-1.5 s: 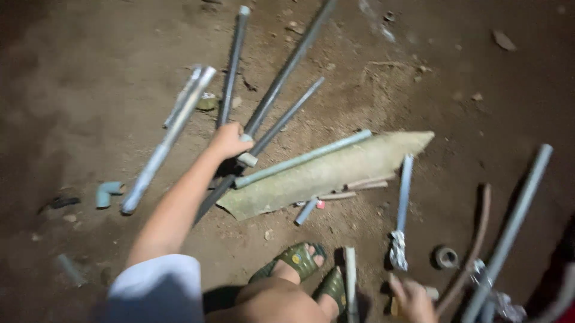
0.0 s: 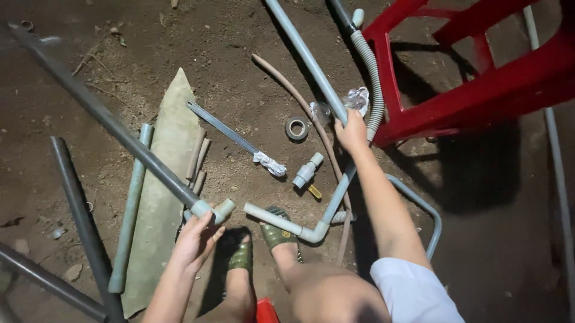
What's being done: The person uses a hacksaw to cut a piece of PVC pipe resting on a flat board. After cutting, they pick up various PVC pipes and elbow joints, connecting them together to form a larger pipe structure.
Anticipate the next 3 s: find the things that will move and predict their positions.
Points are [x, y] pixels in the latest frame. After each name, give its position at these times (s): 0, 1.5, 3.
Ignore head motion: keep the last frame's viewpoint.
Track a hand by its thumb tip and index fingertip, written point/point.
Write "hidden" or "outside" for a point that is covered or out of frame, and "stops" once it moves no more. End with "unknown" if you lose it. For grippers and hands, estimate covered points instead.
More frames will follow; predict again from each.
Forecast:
long dark pipe with grey elbow: [112, 124] [110, 149] [114, 164]
long straight light blue pipe: [304, 54] [305, 105] [270, 124]
left hand: [208, 214]/[215, 207] [193, 229]/[200, 218] [194, 244]/[200, 246]
right hand: [337, 123]/[342, 114] [234, 204]/[236, 191] [231, 224]/[235, 219]

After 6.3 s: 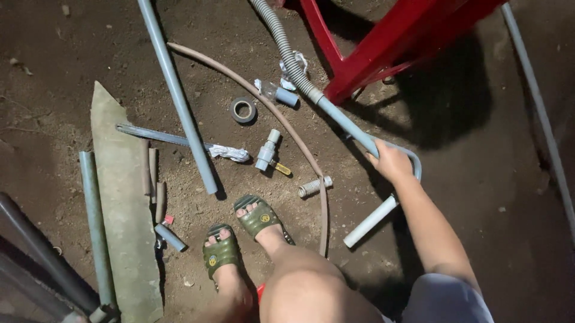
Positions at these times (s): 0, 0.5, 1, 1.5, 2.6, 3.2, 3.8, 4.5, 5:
long dark pipe with grey elbow: hidden hidden [7, 289] outside stops
pipe assembly with corrugated hose: [286, 52] [292, 29] [302, 29] [253, 43] [188, 78] [221, 87] [248, 82] [232, 82] [220, 94]
short pale pipe with elbow: [371, 222] [334, 195] [232, 187] [112, 208] [93, 263] [99, 246] [140, 250] [63, 211] [124, 289]
right hand: [369, 158]/[375, 144] [342, 126]/[347, 121] [283, 130]/[278, 136] [210, 153]/[204, 166] [169, 209]/[168, 203] [136, 187]/[138, 180] [148, 178]/[139, 172] [146, 200]/[144, 203] [135, 199]/[143, 198]

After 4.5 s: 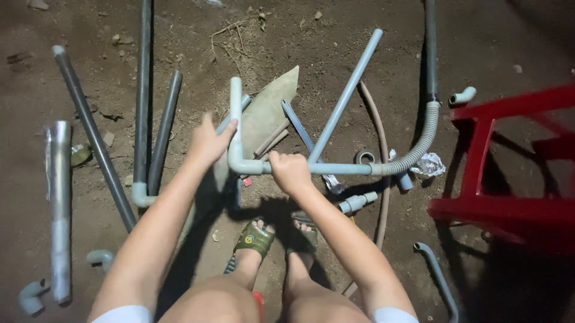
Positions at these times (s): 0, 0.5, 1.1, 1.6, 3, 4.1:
short pale pipe with elbow: [235, 126] [225, 204] [243, 198] [257, 205] [218, 184] [219, 187]
left hand: [236, 123]/[215, 116] [268, 168]/[259, 170] [272, 152]/[264, 147] [238, 133]/[245, 122] [168, 192]/[172, 178] [173, 197]/[175, 184]
right hand: [277, 162]/[276, 163] [281, 157]/[288, 161] [292, 145]/[297, 150] [290, 169]/[293, 156] [290, 190]/[299, 175] [288, 189]/[294, 175]

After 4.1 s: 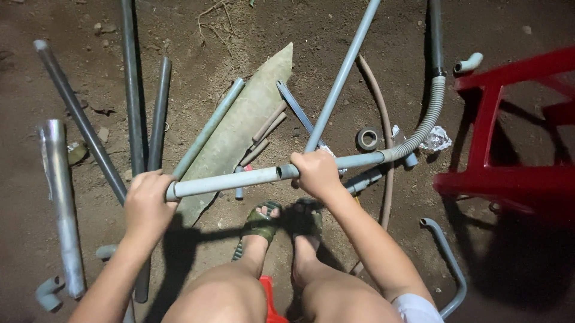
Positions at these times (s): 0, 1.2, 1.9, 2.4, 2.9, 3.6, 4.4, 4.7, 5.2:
pipe assembly with corrugated hose: [426, 126] [414, 134] [420, 132] [420, 128] [439, 123] [454, 127] [419, 122] [405, 131] [397, 143]
short pale pipe with elbow: [217, 184] [158, 155] [183, 134] [193, 133] stops
dirty greenish pipe: [205, 135] [205, 135] [205, 127] [210, 130] [206, 133] [195, 191] [184, 172] [192, 151] [201, 153]
left hand: [174, 194]/[175, 181] [156, 173]/[140, 167] [192, 158]/[186, 156] [206, 149]/[188, 149] [195, 173]/[184, 156] [175, 201]/[173, 174] [178, 188]/[170, 178] [190, 171]/[181, 165] [131, 184]/[127, 183]
right hand: [291, 177]/[296, 162] [289, 177]/[289, 174] [293, 186]/[291, 179] [292, 196]/[291, 182] [322, 165]/[328, 154] [321, 152]/[329, 156] [308, 170]/[307, 158] [309, 175]/[303, 162] [311, 174]/[314, 169]

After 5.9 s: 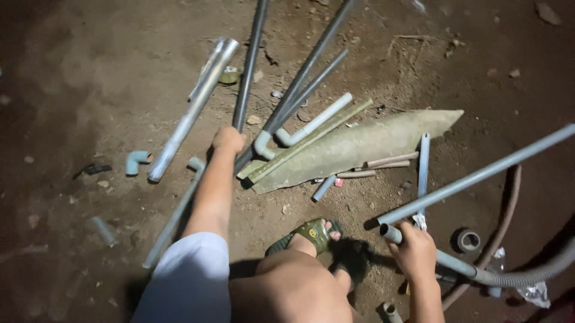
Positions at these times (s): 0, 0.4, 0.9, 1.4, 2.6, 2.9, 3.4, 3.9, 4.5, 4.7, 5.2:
pipe assembly with corrugated hose: [535, 275] [553, 286] outside outside outside outside outside outside outside outside outside
dark pipe with pale tip: [249, 67] [272, 68] [362, 113] [309, 123] [290, 133] [286, 147] [280, 128] [261, 116] [247, 109] [251, 107] [244, 88]
left hand: [242, 136]/[232, 137] [289, 99]/[290, 112] [413, 189]/[409, 188] [421, 228]/[413, 207] [398, 215]/[396, 200] [391, 215]/[390, 201] [362, 192]/[358, 183] [306, 143]/[308, 145] [287, 130]/[289, 143] [286, 133]/[291, 144] [342, 210]/[341, 216]
right hand: [393, 244]/[398, 231] [392, 253]/[402, 238] [416, 250]/[429, 246] [428, 245]/[442, 245] [407, 237]/[419, 226] [409, 236]/[419, 225] [377, 238]/[388, 228] [392, 235]/[391, 237] [383, 239]/[386, 232] [391, 241]/[392, 235] outside

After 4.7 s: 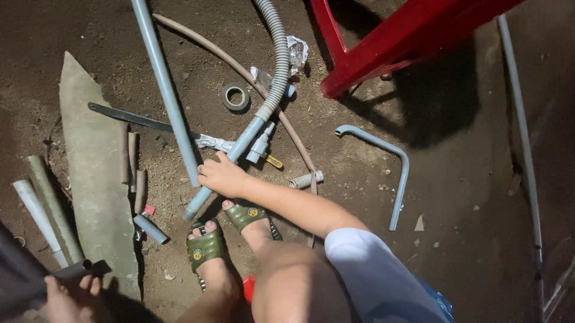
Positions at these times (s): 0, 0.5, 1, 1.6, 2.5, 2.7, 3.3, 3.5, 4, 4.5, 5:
pipe assembly with corrugated hose: [282, 58] [270, 53] [279, 51] [259, 47] [246, 64] [246, 64] [249, 68] [241, 65] [202, 82] [203, 74] [198, 72]
dark pipe with pale tip: [22, 292] outside stops
bent thin blue pipe: [398, 152] [398, 152] [391, 149] [354, 94] [103, 259] [92, 274] outside outside outside outside outside
left hand: [43, 278]/[69, 267] [164, 226]/[178, 222] [157, 205]/[167, 203] [123, 199]/[138, 192] [22, 263]/[52, 257] [3, 274]/[32, 277] outside outside outside outside outside
right hand: [208, 183]/[203, 179] [325, 125]/[317, 115] [347, 129]/[341, 126] [387, 13]/outside [206, 114]/[215, 106] [200, 128]/[198, 133] [187, 197]/[161, 179] [180, 189]/[163, 187] [192, 208]/[169, 206] [205, 211]/[178, 211] [207, 210]/[177, 216]

